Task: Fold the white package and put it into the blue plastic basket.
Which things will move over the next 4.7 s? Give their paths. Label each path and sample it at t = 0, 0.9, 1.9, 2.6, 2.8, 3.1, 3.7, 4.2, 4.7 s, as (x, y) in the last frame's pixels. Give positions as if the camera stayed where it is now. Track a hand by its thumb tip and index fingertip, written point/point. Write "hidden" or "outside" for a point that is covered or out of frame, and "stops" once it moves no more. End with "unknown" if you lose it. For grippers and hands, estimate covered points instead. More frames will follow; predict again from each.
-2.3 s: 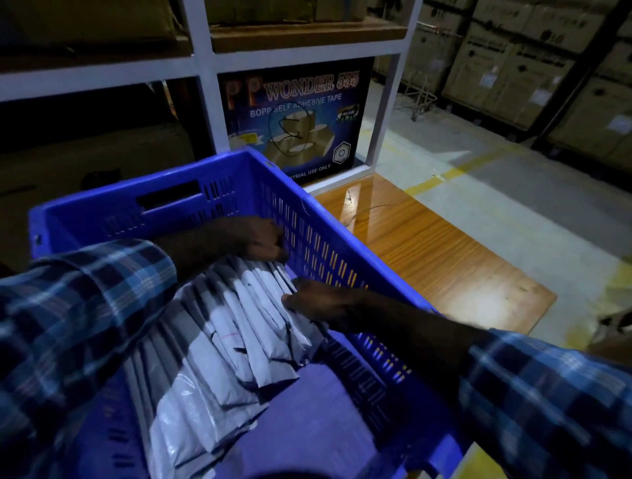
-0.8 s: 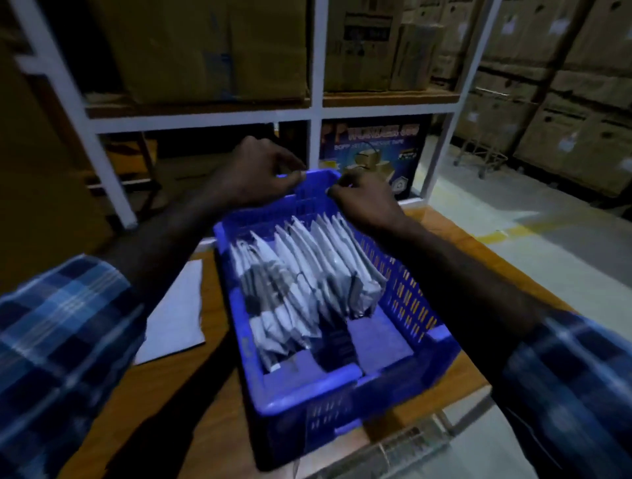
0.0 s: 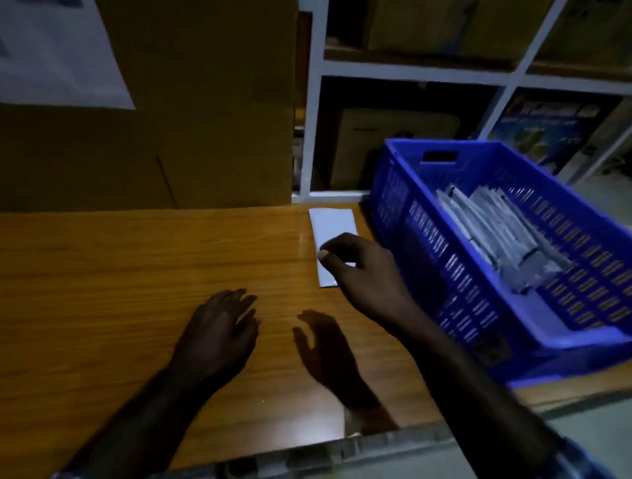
white plastic mailer package: (333, 237) (338, 241) (249, 298) (280, 330) (277, 337) stops
left hand: (258, 317)/(253, 294) (244, 331)/(233, 309) (232, 324)/(204, 286) (224, 340)/(231, 313) (222, 345)/(230, 323) (223, 347)/(231, 321) (238, 339)/(244, 314) (254, 326)/(259, 310) (252, 336)/(255, 311)
right hand: (321, 248)/(318, 249) (321, 253)/(335, 239) (295, 319)/(279, 310) (245, 350)/(244, 320) (236, 357)/(239, 327) (240, 362)/(242, 325) (248, 337)/(258, 313) (270, 353)/(278, 312) (272, 356)/(277, 313)

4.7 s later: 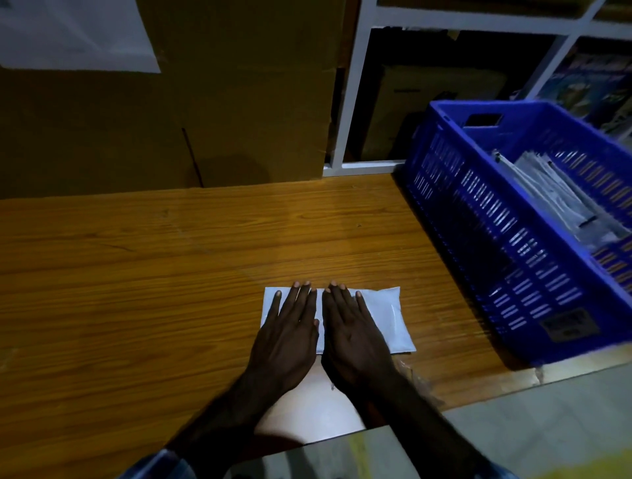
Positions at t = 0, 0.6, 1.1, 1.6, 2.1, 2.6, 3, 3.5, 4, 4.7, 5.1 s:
left hand: (313, 320)/(309, 294) (314, 332)/(311, 310) (327, 320)/(325, 296) (341, 316)/(337, 292) (346, 312)/(338, 295) (357, 312)/(350, 296) (319, 309)/(312, 292) (324, 308)/(320, 289) (315, 312)/(314, 283) (327, 315)/(324, 290) (294, 315)/(289, 284)
right hand: (333, 339)/(332, 295) (334, 347)/(329, 311) (340, 326)/(342, 295) (355, 312)/(355, 287) (358, 305)/(359, 286) (366, 309)/(372, 284) (334, 311)/(337, 283) (335, 305)/(337, 284) (341, 307)/(347, 281) (337, 318)/(338, 290) (381, 316)/(388, 288)

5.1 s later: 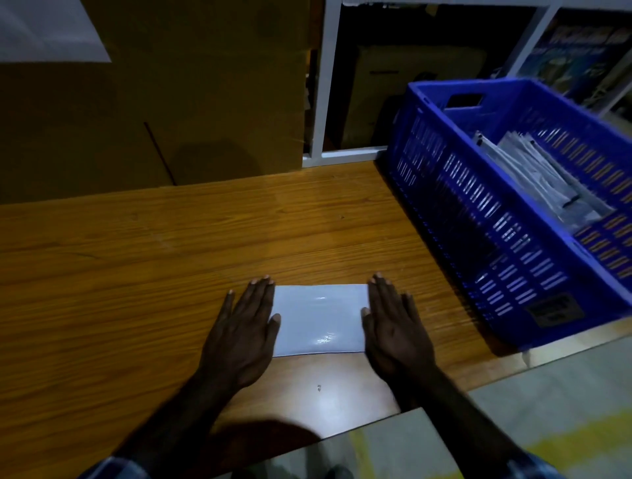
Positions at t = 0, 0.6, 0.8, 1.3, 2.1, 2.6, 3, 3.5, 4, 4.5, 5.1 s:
white plastic mailer package: (320, 319) (318, 317) (318, 317) (313, 318) (308, 318) (310, 319) (307, 259) (316, 316) (322, 314) stops
left hand: (276, 316)/(270, 283) (311, 312)/(305, 289) (312, 316)/(306, 287) (270, 320)/(259, 281) (281, 306)/(271, 286) (287, 305)/(276, 285) (252, 265)/(264, 249) (276, 360)/(280, 320) (274, 323)/(268, 295) (270, 325)/(265, 293) (275, 327)/(272, 297)
right hand: (367, 310)/(373, 280) (325, 314)/(331, 283) (327, 315)/(334, 285) (362, 317)/(373, 288) (348, 315)/(348, 279) (348, 306)/(344, 285) (361, 271)/(353, 252) (342, 350)/(340, 332) (295, 326)/(291, 291) (294, 331)/(291, 293) (296, 335)/(293, 297)

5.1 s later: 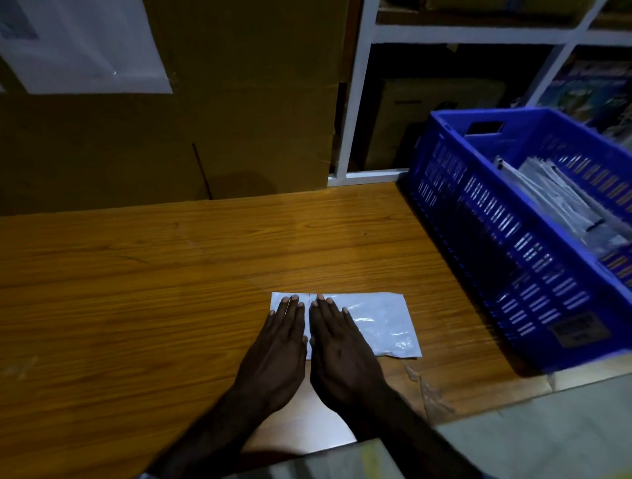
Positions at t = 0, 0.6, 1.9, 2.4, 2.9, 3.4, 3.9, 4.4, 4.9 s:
left hand: (300, 333)/(298, 305) (309, 325)/(308, 299) (335, 322)/(333, 295) (343, 336)/(344, 308) (349, 321)/(347, 298) (333, 314)/(324, 298) (330, 320)/(329, 292) (335, 326)/(335, 301) (299, 349)/(289, 300)
right hand: (319, 342)/(317, 306) (322, 327)/(325, 298) (356, 332)/(358, 301) (363, 339)/(364, 308) (361, 319)/(370, 295) (354, 317)/(360, 293) (359, 318)/(366, 291) (345, 324)/(350, 298) (370, 359)/(372, 310)

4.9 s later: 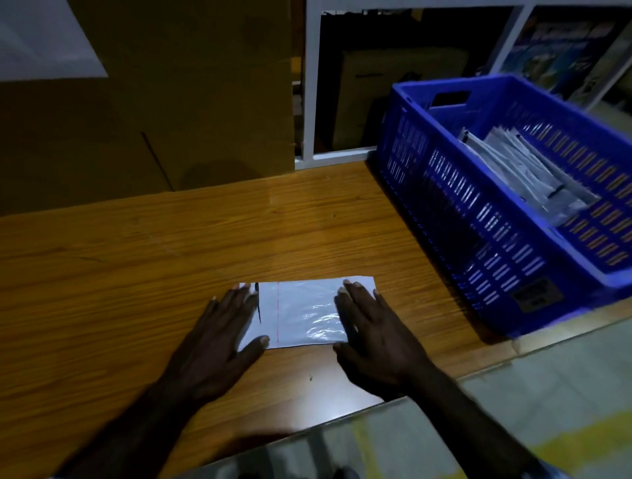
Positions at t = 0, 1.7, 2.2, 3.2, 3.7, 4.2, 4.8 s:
white plastic mailer package: (306, 312) (436, 114) (625, 98) (591, 130) (605, 133) (571, 127) (541, 158)
left hand: (264, 337)/(254, 289) (365, 108)/(382, 87) (554, 74)/(570, 67) (564, 100)/(563, 95) (566, 136)/(553, 142) (525, 172)/(513, 172) (533, 165)/(519, 173)
right hand: (338, 340)/(341, 292) (528, 143)/(511, 116) outside outside/(625, 124) (622, 149)/(615, 133) (590, 151)/(582, 134) (547, 175)/(544, 159)

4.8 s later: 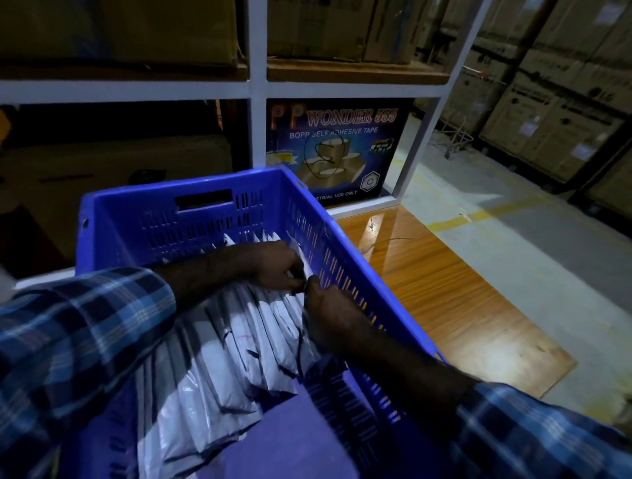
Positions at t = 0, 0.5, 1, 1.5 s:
white plastic mailer package: (307, 275) (306, 278) (310, 290) (316, 285)
left hand: (305, 281)/(294, 289) (295, 269)/(312, 260) (303, 271)/(298, 274) (303, 262)/(301, 255)
right hand: (311, 299)/(314, 273) (311, 309)/(312, 278) (317, 326)/(320, 339) (310, 324)/(312, 311)

